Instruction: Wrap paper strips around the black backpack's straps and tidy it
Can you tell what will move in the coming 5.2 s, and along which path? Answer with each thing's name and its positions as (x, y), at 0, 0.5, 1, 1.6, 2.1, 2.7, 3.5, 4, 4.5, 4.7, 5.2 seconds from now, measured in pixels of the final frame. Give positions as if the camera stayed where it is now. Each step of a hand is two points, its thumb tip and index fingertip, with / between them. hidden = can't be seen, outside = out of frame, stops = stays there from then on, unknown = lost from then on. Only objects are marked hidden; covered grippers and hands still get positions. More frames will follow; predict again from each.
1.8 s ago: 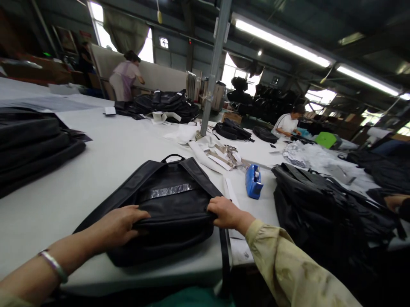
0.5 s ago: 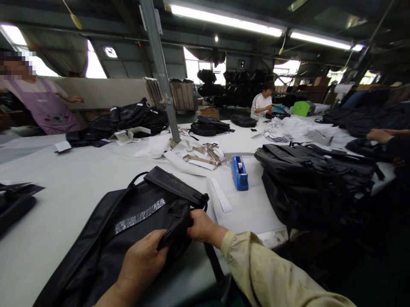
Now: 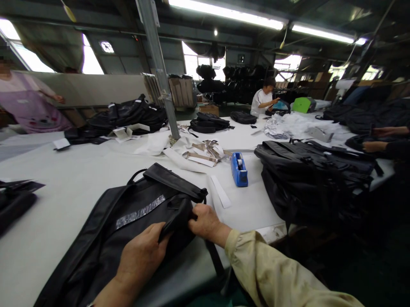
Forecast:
black backpack: (127, 232) (127, 232) (122, 235) (124, 236) (132, 235) (130, 239) (131, 249) (156, 229) (163, 215) (158, 215) (158, 212)
left hand: (166, 231)/(166, 228) (166, 235)/(169, 232) (163, 238)/(166, 235) (164, 237)/(169, 236) (108, 286)/(133, 259) (141, 279)/(169, 249) unknown
right hand: (190, 221)/(191, 221) (188, 235)/(184, 213) (184, 221)/(180, 216) (181, 226)/(178, 217) (188, 219)/(188, 221) (182, 247)/(166, 238) (188, 226)/(187, 219) (169, 187)/(174, 184) (168, 181)/(171, 186) (169, 180)/(171, 185) (178, 172)/(176, 184)

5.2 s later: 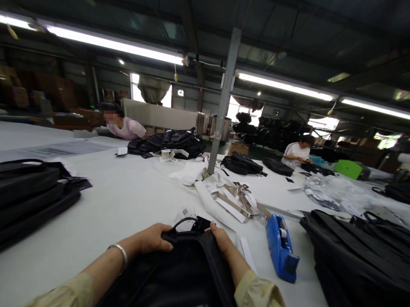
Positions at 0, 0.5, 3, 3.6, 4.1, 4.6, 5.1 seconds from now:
black backpack: (176, 275) (178, 272) hidden outside (184, 303) (192, 284) outside
right hand: (212, 220)/(204, 234) (194, 240)/(191, 234) (243, 289)/(234, 272) outside unknown

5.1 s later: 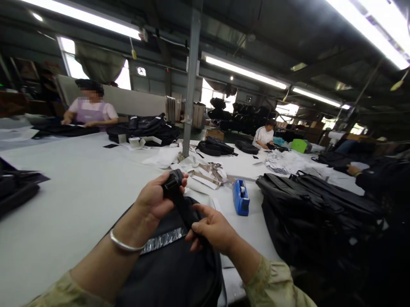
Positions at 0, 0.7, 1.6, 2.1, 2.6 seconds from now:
black backpack: (170, 256) (167, 246) (165, 251) stops
right hand: (188, 225)/(190, 210) (195, 243)/(199, 254) (187, 239)/(179, 231) (196, 241)/(193, 239) (183, 245)/(180, 232)

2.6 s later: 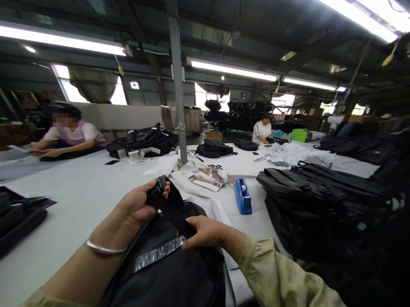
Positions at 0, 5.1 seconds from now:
right hand: (182, 252)/(179, 240) (227, 229)/(220, 227)

